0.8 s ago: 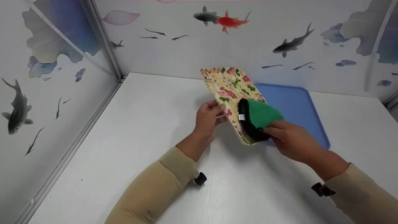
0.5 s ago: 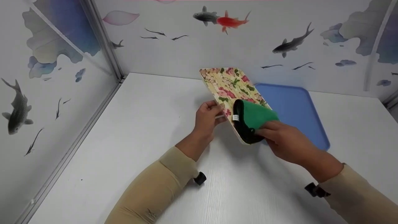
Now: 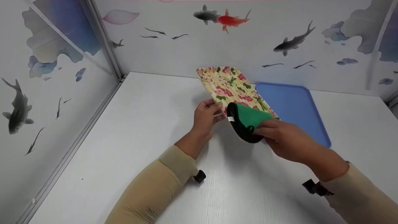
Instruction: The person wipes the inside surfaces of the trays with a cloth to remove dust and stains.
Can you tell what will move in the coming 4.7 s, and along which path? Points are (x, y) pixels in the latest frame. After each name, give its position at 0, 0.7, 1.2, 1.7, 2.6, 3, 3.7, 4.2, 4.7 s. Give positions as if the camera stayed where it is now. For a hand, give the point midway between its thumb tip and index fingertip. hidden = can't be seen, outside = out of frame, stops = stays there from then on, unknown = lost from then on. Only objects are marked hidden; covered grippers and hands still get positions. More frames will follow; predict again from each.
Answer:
floral patterned tray: (236, 100) (231, 101) (229, 103) (225, 105) (227, 109) stops
green cloth with black trim: (249, 121) (274, 116) (311, 109) (326, 109) (322, 111) (318, 112) (323, 113) (360, 110) hidden
left hand: (222, 102) (217, 100) (209, 98) (204, 97) (204, 105) (201, 107) (198, 108) stops
right hand: (261, 139) (294, 115) (334, 102) (343, 103) (338, 106) (335, 106) (340, 107) (377, 101) unknown

